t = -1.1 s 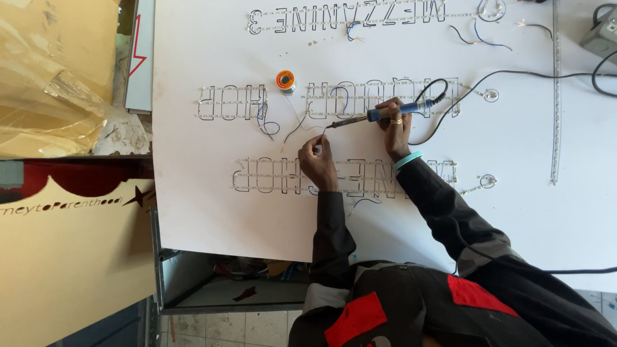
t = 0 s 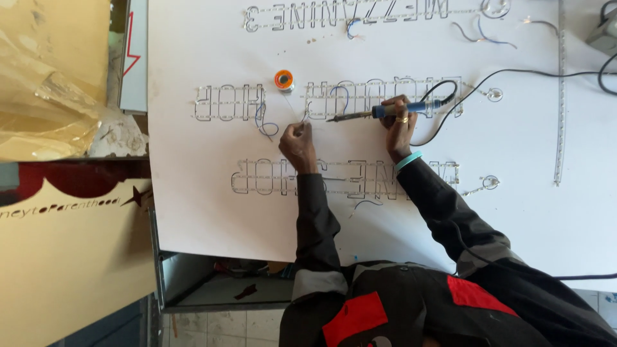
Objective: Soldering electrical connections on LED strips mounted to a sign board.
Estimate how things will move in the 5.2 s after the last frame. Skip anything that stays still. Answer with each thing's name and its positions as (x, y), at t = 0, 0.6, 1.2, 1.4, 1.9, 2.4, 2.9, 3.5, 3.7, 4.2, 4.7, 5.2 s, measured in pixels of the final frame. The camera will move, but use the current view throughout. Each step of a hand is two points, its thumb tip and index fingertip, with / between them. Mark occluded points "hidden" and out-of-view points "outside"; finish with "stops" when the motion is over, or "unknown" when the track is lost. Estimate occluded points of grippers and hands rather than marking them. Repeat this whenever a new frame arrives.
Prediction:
blue-handled soldering iron: (386, 111) (359, 85) stops
right hand: (401, 97)/(381, 103) (362, 73)/(353, 84) stops

